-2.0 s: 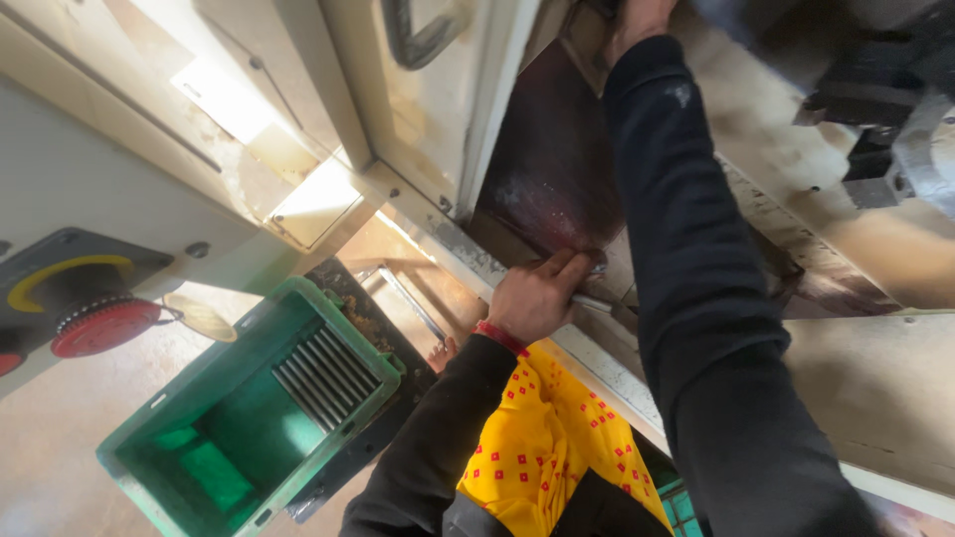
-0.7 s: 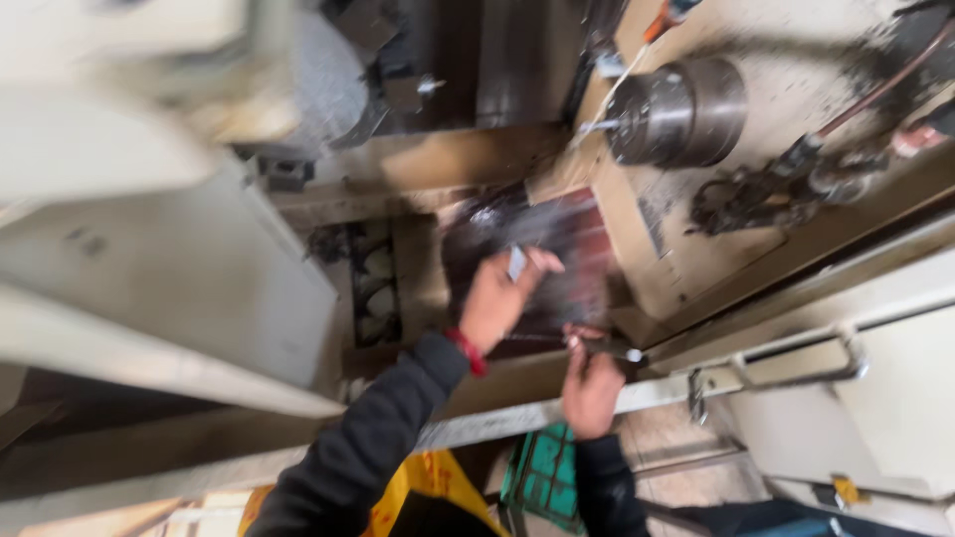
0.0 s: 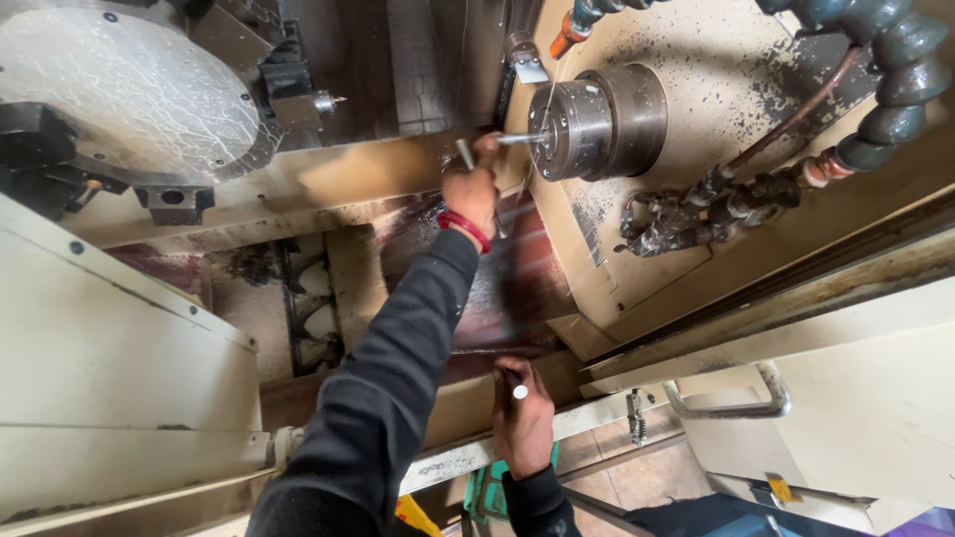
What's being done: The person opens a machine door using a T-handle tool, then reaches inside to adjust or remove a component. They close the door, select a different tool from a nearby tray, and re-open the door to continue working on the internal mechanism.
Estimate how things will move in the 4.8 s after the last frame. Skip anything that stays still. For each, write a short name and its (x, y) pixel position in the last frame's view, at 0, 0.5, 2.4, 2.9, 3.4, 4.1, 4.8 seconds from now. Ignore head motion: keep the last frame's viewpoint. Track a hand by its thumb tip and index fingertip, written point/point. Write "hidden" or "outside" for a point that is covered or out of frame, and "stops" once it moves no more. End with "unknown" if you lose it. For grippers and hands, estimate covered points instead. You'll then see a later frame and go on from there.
steel rod: (479, 185) (358, 322) (354, 394) (349, 401) (357, 395) (360, 391) (373, 386)
steel rod: (521, 139) (348, 345) (332, 392) (336, 398) (328, 400) (319, 385) (318, 390)
steel rod: (516, 385) (487, 361) hidden hidden hidden hidden (543, 126)
left hand: (486, 140)/(492, 172) (375, 286)/(389, 280) (357, 400)/(367, 375) (355, 405)/(362, 382) (360, 398)/(368, 375) (358, 397)/(368, 371) (373, 391)/(380, 368)
right hand: (503, 375)/(504, 364) (473, 359)/(518, 327) unknown

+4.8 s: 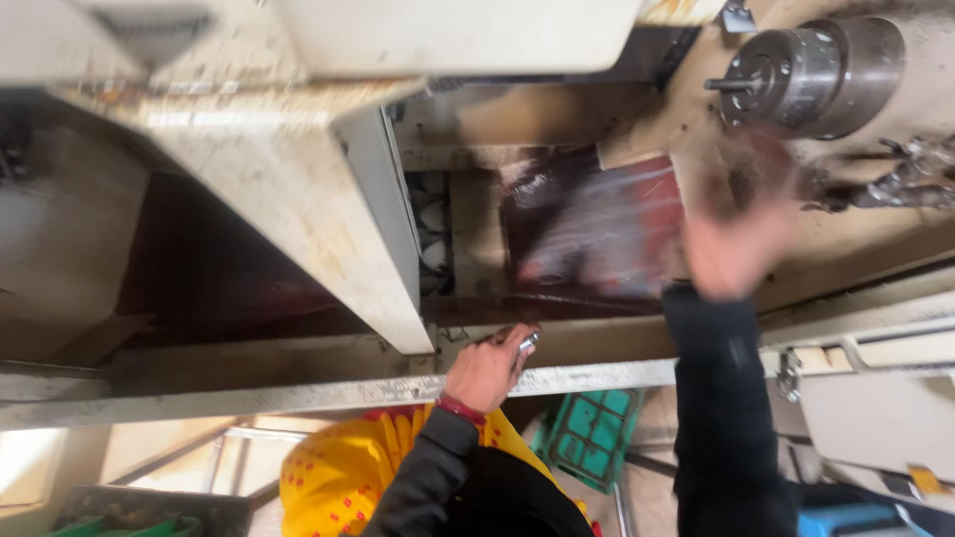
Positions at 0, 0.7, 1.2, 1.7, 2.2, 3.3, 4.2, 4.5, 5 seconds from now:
steel rod: (525, 346) (523, 350) outside outside outside (28, 409) (278, 353) (289, 351) (261, 370)
steel rod: (531, 340) (527, 345) outside outside outside (21, 387) (267, 337) (279, 334) (262, 345)
cream sliding machine door with windows: hidden hidden outside outside outside outside (156, 256) (174, 246) (188, 232)
cream sliding machine door with windows and latch: (880, 331) (763, 321) (468, 331) (417, 324) (465, 309) (526, 223) (666, 227) stops
left hand: (525, 351)/(531, 329) (518, 361)/(530, 336) outside outside outside (58, 367)/(49, 348) (359, 310)/(137, 311) (372, 312)/(167, 283) (325, 298)/(227, 276)
right hand: (730, 176)/(766, 160) (829, 326)/(817, 344) (476, 329)/(487, 318) (421, 346)/(435, 314) (416, 349)/(433, 324) (379, 334)/(383, 327) (494, 308)/(500, 296) (532, 295)/(538, 299) (537, 300)/(548, 302)

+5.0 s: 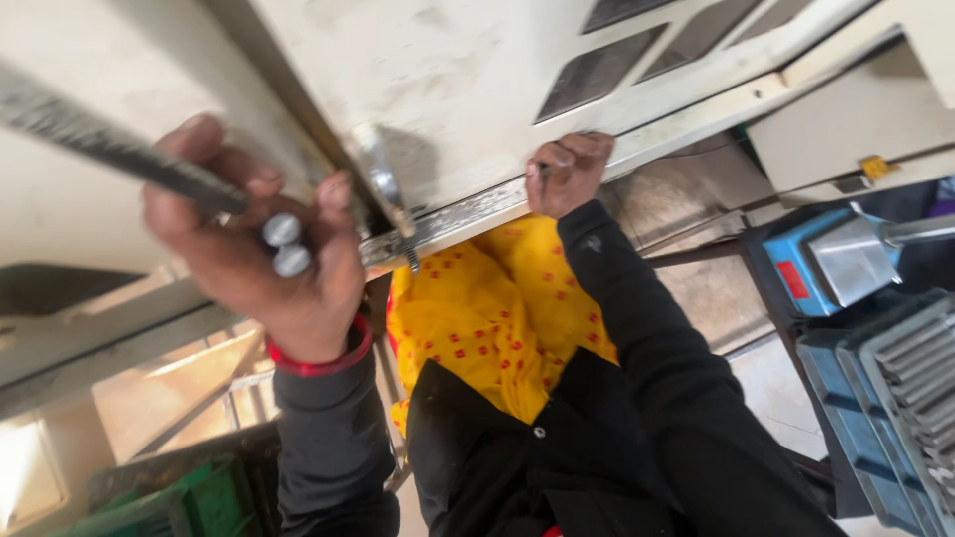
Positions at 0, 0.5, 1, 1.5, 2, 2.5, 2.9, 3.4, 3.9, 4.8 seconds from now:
steel rod: (291, 261) (462, 282) (548, 292) (791, 250) (907, 258) (919, 247) (907, 252) (904, 255) (919, 246) (925, 238)
steel rod: (281, 231) (465, 267) (555, 285) (590, 245) (628, 269) (610, 266) stops
cream sliding machine door with windows: (104, 194) (164, 219) (164, 219) (164, 219) hidden hidden hidden hidden hidden hidden
left hand: (334, 164)/(208, 143) (261, 157)/(221, 125) (512, 229)/(510, 200) (587, 189)/(608, 190) (630, 248)/(646, 244) (614, 244)/(628, 243) stops
right hand: (534, 163)/(548, 159) (526, 167)/(535, 152) (675, 264)/(670, 256) (779, 268)/(768, 263) (862, 256)/(871, 249) (880, 248)/(895, 243) (860, 252)/(878, 251) (856, 253)/(869, 260) (869, 245)/(884, 253) (875, 238)/(891, 253)

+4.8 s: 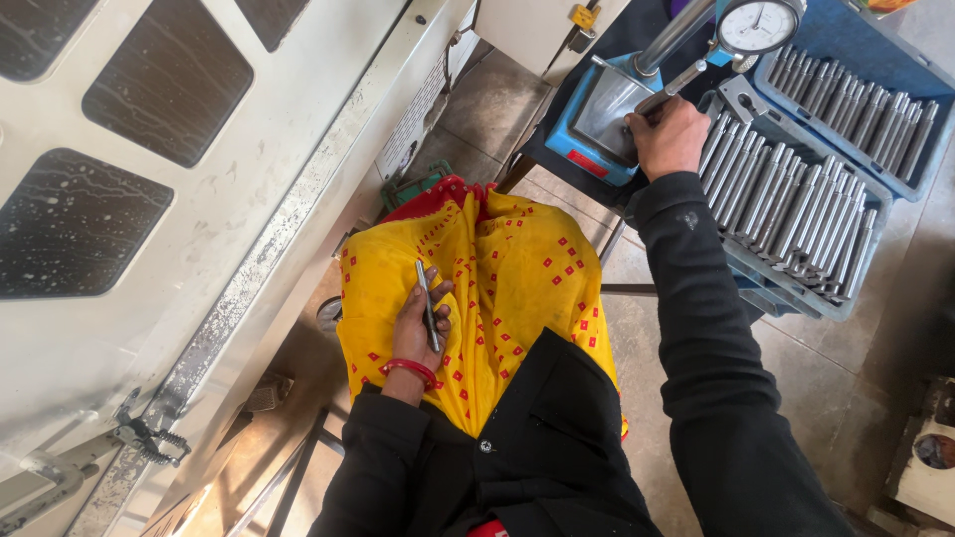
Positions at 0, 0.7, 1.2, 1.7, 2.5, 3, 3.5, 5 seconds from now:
steel rod: (667, 91) (664, 90) (562, 195) (436, 306) (427, 319) stops
steel rod: (428, 306) (426, 308) (418, 299) (431, 319) (628, 222) (652, 134) (655, 131) (663, 95)
left hand: (416, 287)/(433, 270) (414, 289)/(430, 271) (399, 292)/(414, 271) (409, 292)/(434, 271) (401, 286)/(420, 269) stops
right hand: (630, 117)/(652, 121) (626, 118)/(647, 115) (554, 204)/(549, 208) (438, 327)/(444, 312) (611, 224)/(602, 223) (624, 150)/(634, 143) (617, 151)/(633, 146) (626, 122)/(641, 121)

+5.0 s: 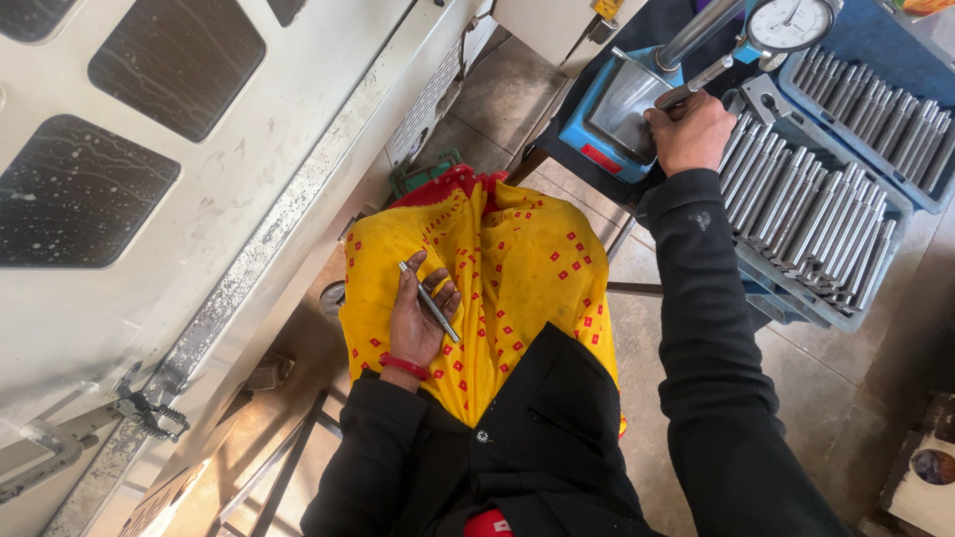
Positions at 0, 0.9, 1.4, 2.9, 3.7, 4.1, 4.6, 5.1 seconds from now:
steel rod: (430, 303) (432, 303) (433, 287) (759, 93) (483, 287) (450, 305) (452, 311) (461, 323)
steel rod: (691, 87) (687, 93) (444, 284) (774, 89) (500, 282) (478, 296) (480, 300) (478, 308)
small metal gauge: (766, 100) (766, 100) (766, 100) (745, 101) (458, 296) (447, 308) (453, 318) (454, 313)
left hand: (403, 273)/(422, 256) (404, 274)/(426, 257) (420, 274)/(443, 248) (422, 274)/(444, 257) (442, 281)/(460, 273) (437, 277)/(455, 286) (448, 282)/(466, 292) (448, 283)/(466, 299)
right hand: (650, 112)/(666, 112) (662, 99)/(663, 101) (440, 314)/(453, 300) (740, 110)/(772, 110) (481, 314)/(487, 290) (473, 316)/(468, 307) (467, 317)/(472, 313) (450, 341)/(472, 321)

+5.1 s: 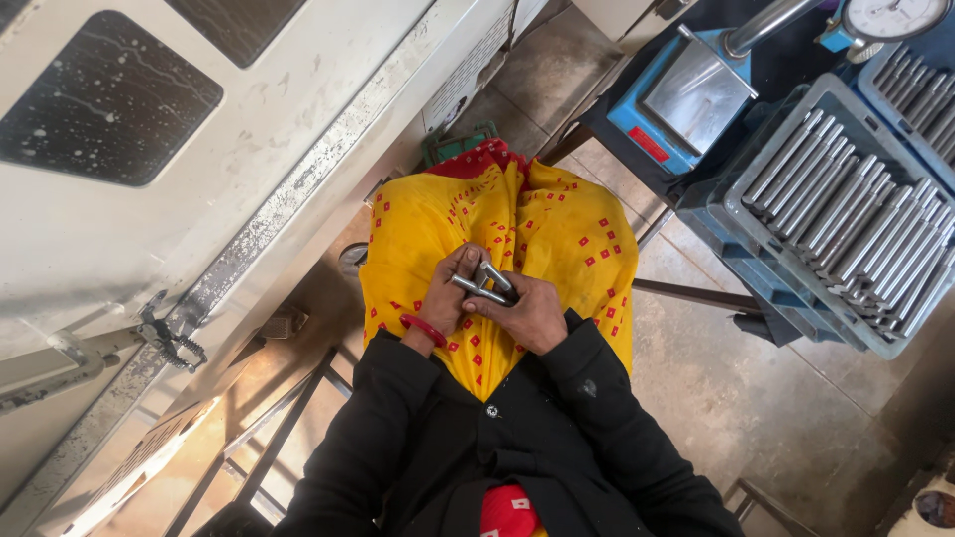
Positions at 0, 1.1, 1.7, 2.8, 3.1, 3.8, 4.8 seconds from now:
steel rod: (479, 292) (469, 277) (488, 288) (478, 286) (481, 304) (669, 263) (488, 288)
steel rod: (498, 279) (492, 272) (494, 281) (498, 275) (498, 292) (679, 241) (497, 282)
small metal gauge: (476, 280) (468, 289) (473, 277) (477, 278) (472, 277) (463, 282) (462, 300)
right hand: (467, 309)/(489, 292) (482, 292)/(484, 285) (469, 300)/(488, 278) (469, 308)/(491, 288) (475, 304)/(492, 296) (683, 237)/(675, 228) (495, 298)/(489, 303)

